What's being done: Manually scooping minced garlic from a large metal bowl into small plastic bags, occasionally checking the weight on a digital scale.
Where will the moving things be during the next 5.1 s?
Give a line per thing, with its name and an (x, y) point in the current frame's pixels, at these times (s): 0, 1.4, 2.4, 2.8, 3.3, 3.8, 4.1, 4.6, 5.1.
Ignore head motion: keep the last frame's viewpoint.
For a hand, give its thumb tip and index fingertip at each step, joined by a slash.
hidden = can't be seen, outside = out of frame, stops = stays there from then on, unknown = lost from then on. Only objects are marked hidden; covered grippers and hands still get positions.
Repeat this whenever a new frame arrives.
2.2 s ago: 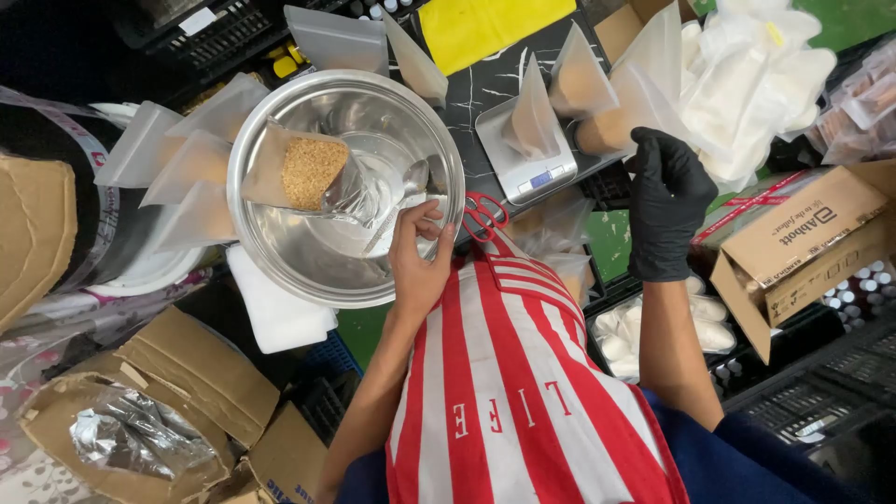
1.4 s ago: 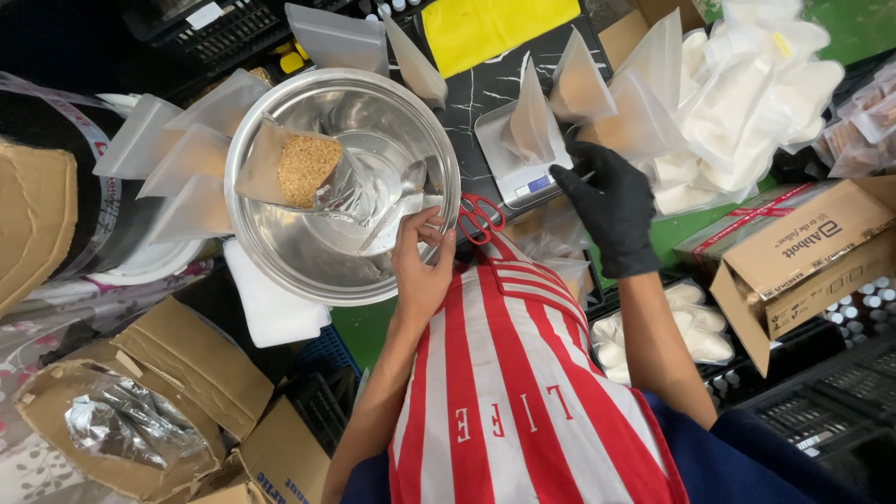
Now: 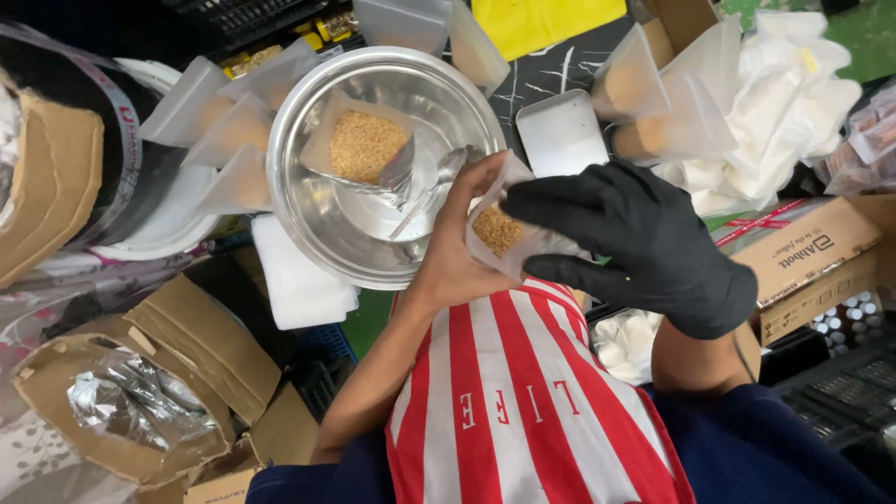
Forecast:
small translucent pouch of minced garlic: (504, 224) (317, 187) (387, 176) (387, 176) (391, 177) (359, 174) (367, 151) (360, 158) (381, 180)
metal spoon: (431, 192) (370, 176) (567, 87) (474, 143) (513, 127) (528, 123) (528, 124) (474, 149) (491, 131)
left hand: (531, 266)/(502, 157) (350, 189)/(285, 166) (438, 200)/(342, 138) (425, 199)/(363, 134) (435, 204)/(360, 131) (411, 188)/(323, 130) (417, 170)/(325, 115) (418, 171)/(322, 123) (436, 217)/(343, 140)
right hand: (529, 261)/(512, 201) (408, 167)/(406, 153) (564, 85)/(553, 88) (447, 134)/(448, 126) (485, 108)/(490, 109) (543, 94)/(519, 105) (547, 87)/(519, 104) (460, 133)/(467, 136) (481, 104)/(481, 110)

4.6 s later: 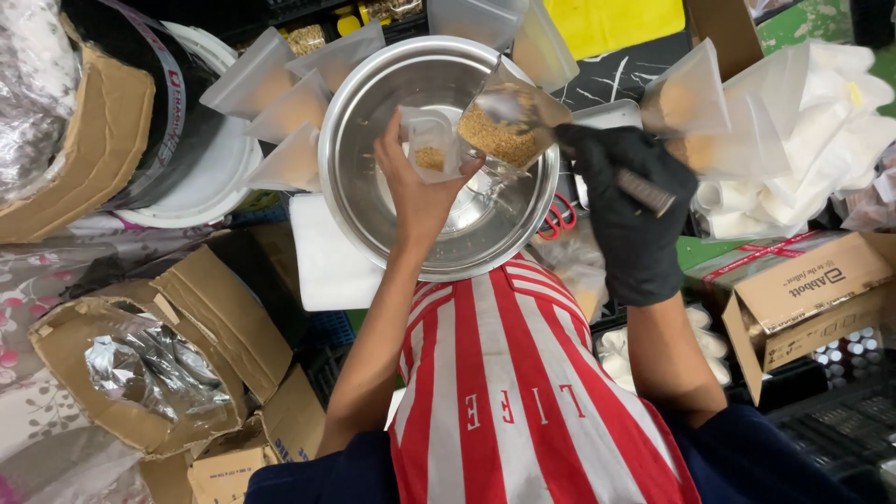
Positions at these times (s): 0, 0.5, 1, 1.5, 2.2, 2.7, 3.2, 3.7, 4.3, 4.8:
small translucent pouch of minced garlic: (430, 148) (440, 172) (439, 178) (438, 170) (413, 190) (574, 246) (674, 139) (685, 135) (685, 135) (691, 148)
metal spoon: (581, 151) (578, 135) (607, 145) (489, 237) (567, 201) (725, 213) (847, 243) (866, 172) outside outside
left hand: (485, 167)/(398, 110) (489, 214)/(410, 128) (466, 195)/(417, 137) (482, 195)/(402, 128) (448, 213)/(383, 146) (587, 288)/(589, 186) (680, 169)/(684, 89) (640, 219)/(622, 162) (666, 199)/(657, 101) (699, 181)/(710, 99)
right hand: (564, 134)/(569, 138) (571, 107)/(567, 112) (618, 119)/(604, 121) (477, 239)/(469, 229) (551, 202)/(554, 191) (809, 245)/(773, 226) outside/(889, 259) outside outside outside

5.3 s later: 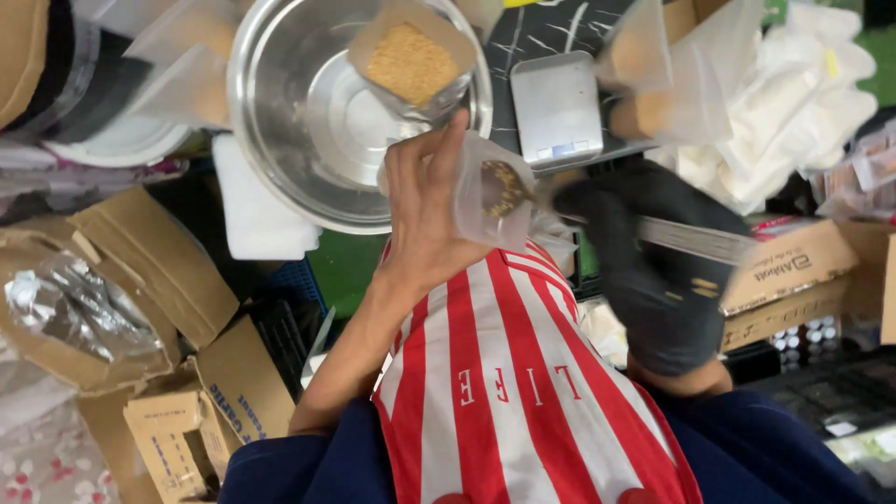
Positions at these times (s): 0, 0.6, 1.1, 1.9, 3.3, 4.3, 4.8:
small translucent pouch of minced garlic: (483, 192) (337, 140) (327, 98) (344, 136) (601, 101) (604, 108) (617, 91)
metal spoon: (609, 221) (462, 144) (500, 98) (455, 96) (745, 81) (739, 118) (745, 115)
left hand: (529, 219)/(455, 121) (404, 154)/(311, 68) (378, 134)/(277, 35) (397, 159)/(303, 74) (542, 164)/(534, 108) (607, 157)/(594, 43) (635, 118)/(624, 33)
right hand: (595, 185)/(565, 201) (476, 119)/(469, 127) (536, 95)/(521, 103) (453, 105)/(436, 95) (844, 101)/(793, 83) (827, 141)/(782, 124) (842, 141)/(790, 120)

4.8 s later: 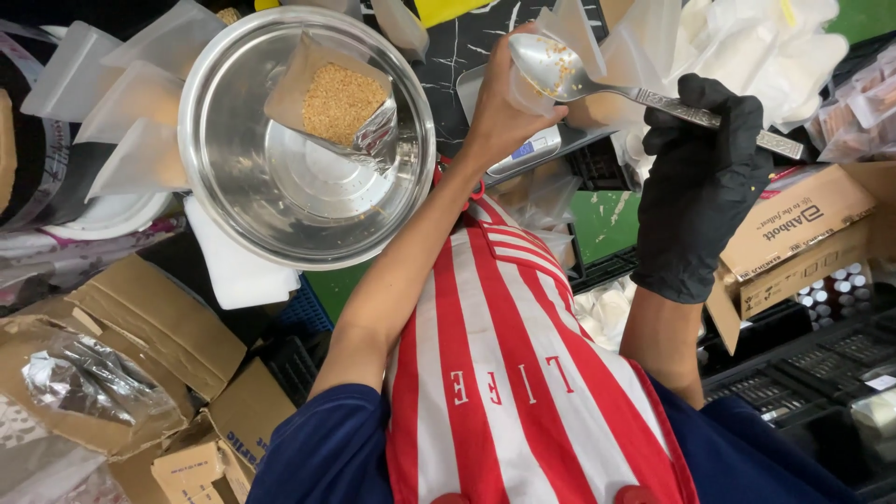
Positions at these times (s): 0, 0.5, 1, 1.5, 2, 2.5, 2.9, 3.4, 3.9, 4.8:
small translucent pouch of minced garlic: (531, 92) (538, 98) (529, 108) (531, 108) (535, 99) (541, 100) (541, 98) (416, 195) (247, 227) (255, 200)
metal spoon: (650, 98) (649, 103) (645, 98) (642, 92) (645, 75) (632, 72) (632, 80) (597, 63) (521, 76) (295, 217)
left hand: (567, 110)/(535, 31) (568, 118)/(537, 36) (496, 154)/(496, 60) (506, 124)/(510, 49) (510, 122)/(520, 41) (527, 138)/(537, 42) (545, 136)/(543, 41) (469, 229)/(423, 139) (328, 230)/(230, 169) (330, 207)/(246, 148)
right hand: (746, 110)/(695, 96) (740, 115)/(696, 103) (740, 107)/(691, 93) (737, 97)/(688, 85) (738, 78)/(686, 71) (722, 77)/(677, 69) (723, 90)/(673, 78) (705, 69)/(641, 57) (598, 62)/(575, 71) (271, 204)/(254, 207)

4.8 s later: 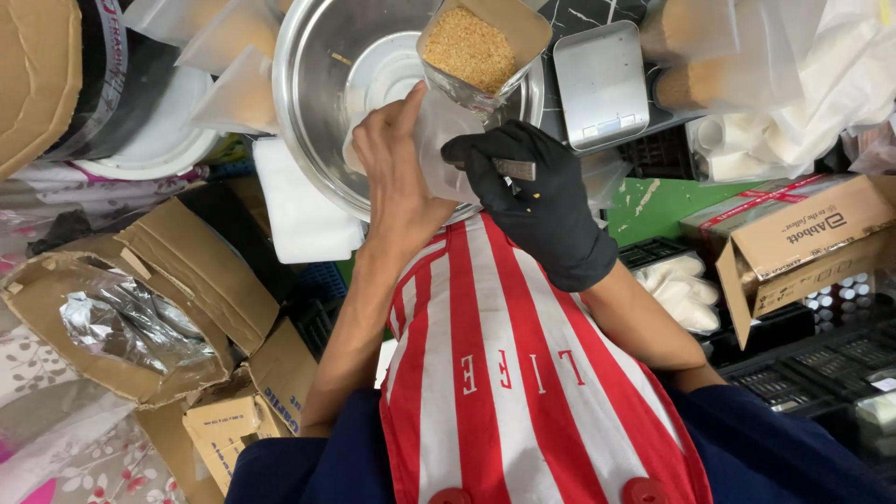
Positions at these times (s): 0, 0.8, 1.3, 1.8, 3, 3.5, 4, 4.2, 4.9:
small translucent pouch of minced garlic: (440, 144) (436, 121) (416, 94) (458, 149) (669, 66) (668, 68) (678, 72) (665, 77) (595, 146)
metal spoon: (497, 165) (527, 134) (591, 101) (589, 52) (888, 98) (796, 196) (752, 193) (738, 191) (694, 188)
left hand: (467, 163)/(415, 89) (467, 140)/(405, 60) (445, 137)/(377, 37) (497, 180)/(448, 78) (643, 141)/(676, 14) (642, 145)/(692, 9) (676, 113)/outside (671, 116)/(690, 4) (624, 184)/(603, 68)
right hand: (475, 148)/(452, 151) (550, 114)/(518, 118) (655, 89)/(617, 91) (620, 73)/(602, 54) outside outside/(846, 189) (593, 157)/(586, 166) (582, 160)/(570, 143) (727, 159)/(716, 151)

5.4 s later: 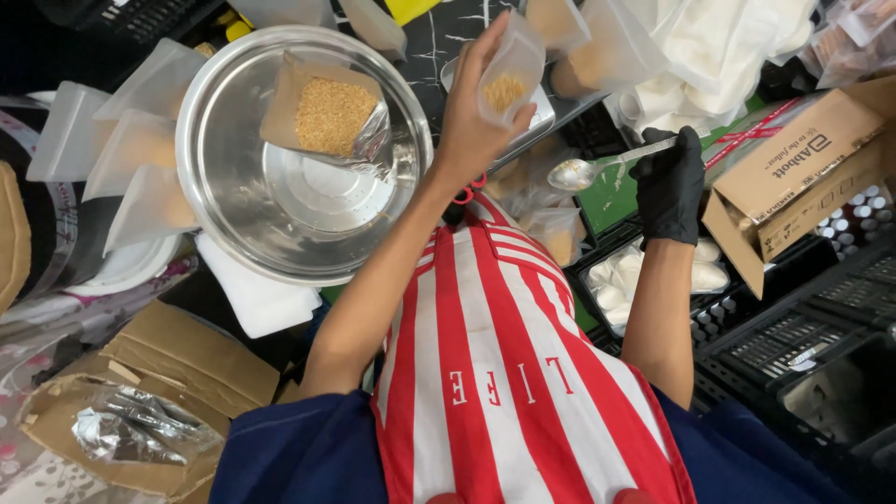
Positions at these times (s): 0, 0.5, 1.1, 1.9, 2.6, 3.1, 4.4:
small translucent pouch of minced garlic: (508, 78) (534, 47) (532, 53) (527, 66) (535, 62) (541, 69) (244, 288)
metal spoon: (619, 158) (642, 169) (646, 140) (658, 133) (679, 130) (677, 107) (257, 184)
left hand: (532, 104)/(501, 18) (551, 71)/outside (558, 91)/outside (496, 116)/(478, 25) (545, 130)/outside (557, 95)/(537, 20) (99, 338)/(243, 227)
right hand: (686, 132)/(653, 136) (697, 154)/(692, 160) (719, 136)/(671, 134) (739, 122)/(690, 135) (756, 118)/(695, 129) (766, 98)/(715, 114) (284, 228)/(331, 218)

